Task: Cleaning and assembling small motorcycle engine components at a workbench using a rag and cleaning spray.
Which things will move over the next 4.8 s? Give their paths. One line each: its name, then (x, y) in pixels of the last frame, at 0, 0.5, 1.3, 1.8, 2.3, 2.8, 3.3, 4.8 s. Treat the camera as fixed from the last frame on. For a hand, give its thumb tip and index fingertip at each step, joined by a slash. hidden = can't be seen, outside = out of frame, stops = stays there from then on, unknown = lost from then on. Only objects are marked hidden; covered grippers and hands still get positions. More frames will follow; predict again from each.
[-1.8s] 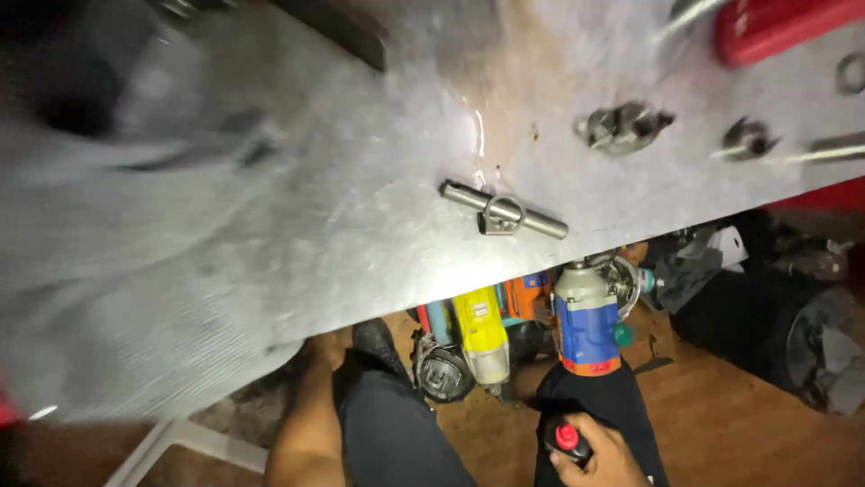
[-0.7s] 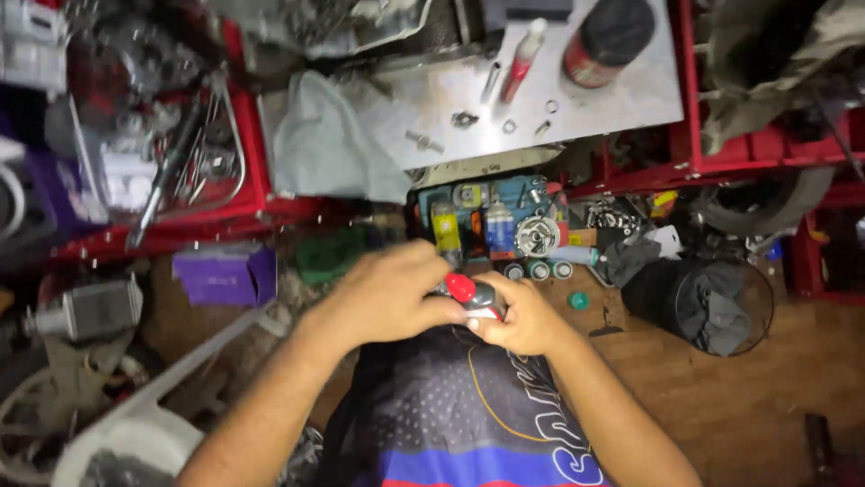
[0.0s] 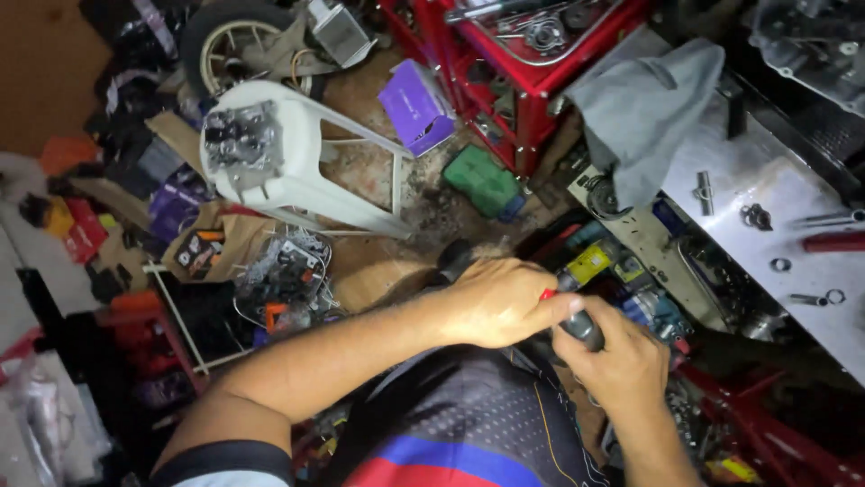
black oil bottle with red-edged label: (581, 326) (491, 256) (297, 248) (363, 252) (460, 286) (548, 339) (592, 333) (672, 355)
small red bottle cap: (549, 296) (534, 252) (417, 238) (309, 226) (486, 286) (636, 384) outside outside
metal rocker arm: hidden (457, 266) hidden hidden hidden hidden hidden (528, 251)
left hand: (579, 303)/(536, 313) (469, 301)/(491, 233) (334, 267)/(346, 231) (375, 288)/(411, 260) (444, 310)/(466, 281) (525, 364)/(542, 328) (584, 375)/(607, 329) (518, 274)/(555, 231)
right hand: (566, 322)/(581, 304) (489, 275)/(512, 230) (236, 247)/(273, 269) (333, 265)/(332, 240) (456, 336)/(475, 292) (584, 398)/(613, 362) (853, 362)/outside (629, 351)/(670, 346)

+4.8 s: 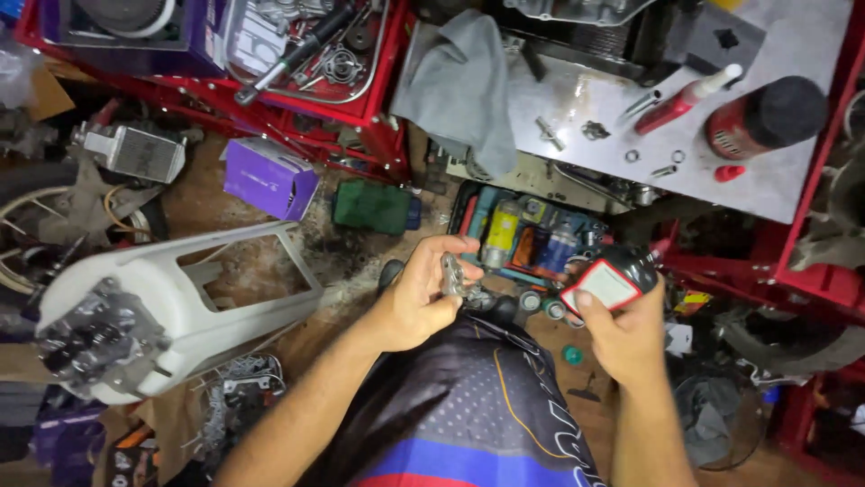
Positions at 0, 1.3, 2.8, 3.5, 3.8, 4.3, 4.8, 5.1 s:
black oil bottle with red-edged label: (611, 281) (547, 320) (476, 361) (475, 366) (478, 364) (506, 344) (488, 308) (597, 260)
metal rocker arm: (453, 277) (358, 283) (331, 307) (345, 313) (347, 309) (350, 311) (444, 276) (476, 255)
left hand: (458, 301)/(463, 247) (368, 314)/(365, 253) (341, 324)/(315, 292) (357, 325)/(332, 301) (359, 317)/(335, 301) (370, 328)/(336, 298) (445, 301)/(429, 259) (480, 285)/(464, 238)
right hand: (580, 300)/(605, 275) (545, 356)/(594, 308) (476, 401)/(510, 325) (470, 427)/(491, 345) (474, 417)/(500, 336) (506, 375)/(552, 317) (484, 338)/(489, 292) (578, 278)/(605, 244)

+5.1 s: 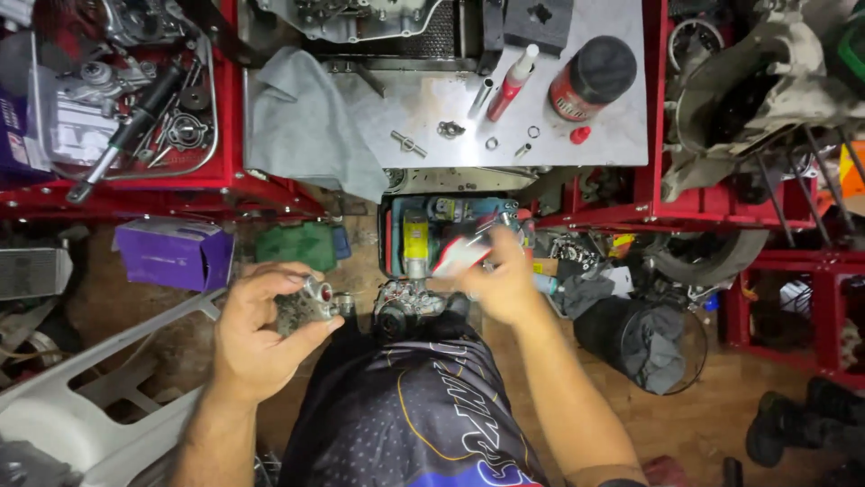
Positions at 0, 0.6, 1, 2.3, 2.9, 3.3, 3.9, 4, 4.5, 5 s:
black oil bottle with red-edged label: (466, 253) (580, 137) stops
metal rocker arm: (315, 298) (328, 287) (324, 283) (315, 338) (336, 343) (340, 344) (342, 344) (343, 345) (326, 313) (353, 300)
short steel rocker shaft: (522, 150) (522, 150) (525, 150) (343, 325) (362, 329) (374, 328) (376, 328) (374, 330) (397, 298) (379, 291)
left hand: (334, 324)/(290, 288) (351, 312)/(306, 279) (344, 308)/(301, 274) (330, 348)/(312, 314) (343, 353)/(332, 319) (346, 357)/(336, 322) (347, 356)/(338, 321) (349, 357)/(340, 321) (344, 339)/(328, 279) (355, 310)/(342, 306)
right hand: (458, 274)/(474, 233) (558, 149)/(594, 138) (524, 158)/(538, 138) (354, 325)/(345, 314) (377, 326)/(372, 318) (386, 329)/(378, 319) (388, 329)/(385, 318) (388, 323)/(385, 326) (406, 303)/(399, 296) (395, 294)/(384, 287)

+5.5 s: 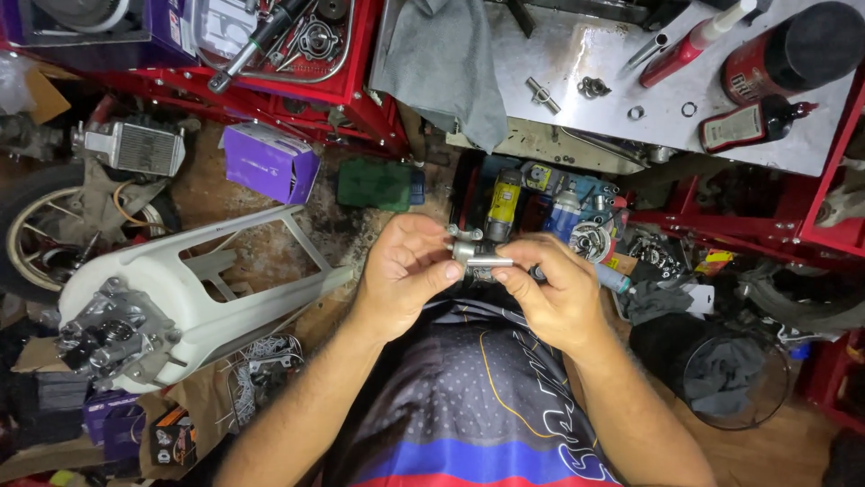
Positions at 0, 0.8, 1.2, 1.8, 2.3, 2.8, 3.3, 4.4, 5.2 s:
metal rocker arm: (464, 246) (479, 256) (492, 270) (484, 274) (470, 268) (459, 251) (485, 253) (470, 61) (474, 77)
metal rocker arm: (593, 88) (593, 88) (593, 88) (593, 88) (593, 88) (593, 88) (593, 88) (590, 162) (547, 187)
short steel rocker shaft: (489, 261) (495, 270) (492, 274) (486, 278) (482, 282) (482, 269) (502, 267) (482, 74) (484, 86)
left hand: (462, 268)/(441, 228) (477, 283)/(453, 242) (487, 298)/(467, 258) (473, 301)/(453, 263) (466, 299)/(444, 256) (459, 275)/(443, 245) (475, 266)/(470, 237) (470, 74)/(450, 53) (532, 192)/(539, 155)
right hand: (497, 268)/(500, 251) (500, 276)/(498, 262) (508, 282)/(496, 275) (496, 297)/(487, 274) (488, 294)/(487, 280) (547, 269)/(542, 246) (600, 203)/(605, 191) (580, 168)/(598, 158) (558, 201)/(576, 181)

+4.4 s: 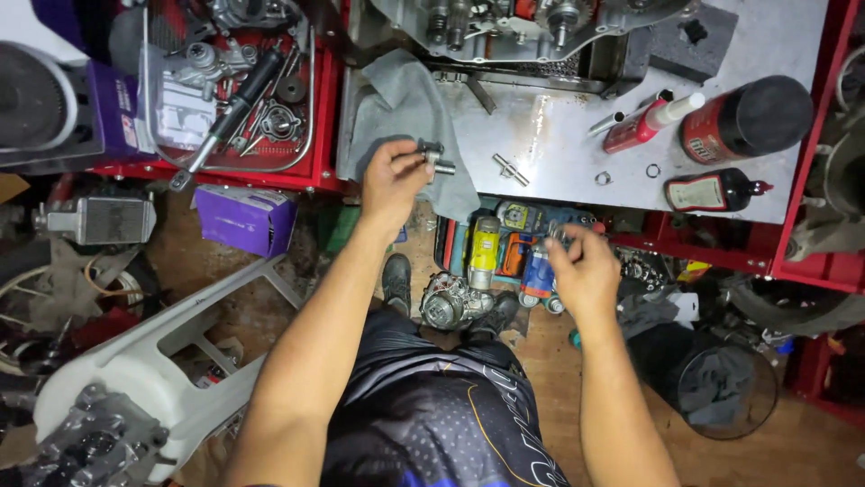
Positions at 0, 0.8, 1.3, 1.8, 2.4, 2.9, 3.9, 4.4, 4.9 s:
black oil bottle with red-edged label: (707, 191) (707, 191) (707, 191) (701, 188) (626, 409) (618, 456) outside outside (640, 455)
metal rocker arm: (560, 237) (518, 287) (530, 321) (488, 341) (491, 372) (493, 380) (502, 383) (501, 387) (483, 369)
left hand: (431, 170)/(410, 147) (504, 296)/(507, 255) (526, 337)/(535, 301) (488, 366)/(488, 332) (497, 398)/(488, 365) (504, 402)/(499, 371) (512, 405)/(510, 377) (511, 409)/(511, 382) (494, 391)/(488, 361)
right hand: (550, 244)/(567, 233) (530, 300)/(545, 281) (538, 340)/(550, 310) (687, 201)/(720, 211) (630, 423)/(650, 388) (624, 472)/(638, 423) (634, 454)/(644, 457) (628, 463)/(643, 461) (614, 448)/(627, 412)

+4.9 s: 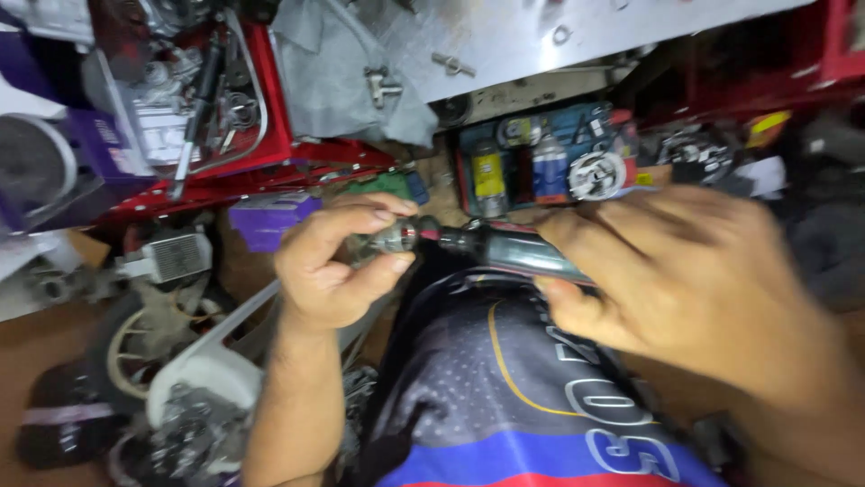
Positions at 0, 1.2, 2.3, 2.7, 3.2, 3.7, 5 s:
black oil bottle with red-edged label: (524, 252) outside stops
metal rocker arm: (377, 85) (377, 85) (377, 85) (378, 85) (381, 82) (378, 82) (385, 130)
metal rocker arm: (395, 238) (391, 194) (458, 234) (500, 177) (506, 178) (495, 143) (440, 138)
short steel rocker shaft: (389, 89) (389, 89) (389, 89) (394, 92) (396, 93) (395, 87) (406, 140)
left hand: (407, 255)/(383, 222) (397, 212)/(392, 180) (434, 229)/(481, 180) (390, 96)/(378, 103) (390, 94)/(379, 99) (383, 88)/(368, 88) (392, 144)/(380, 135)
right hand: (537, 273)/(553, 234) (514, 167)/(534, 132) (465, 238)/(447, 217) (509, 185)/(498, 160) (513, 185)/(504, 161) (505, 145)/(501, 122) (445, 138)/(447, 122)

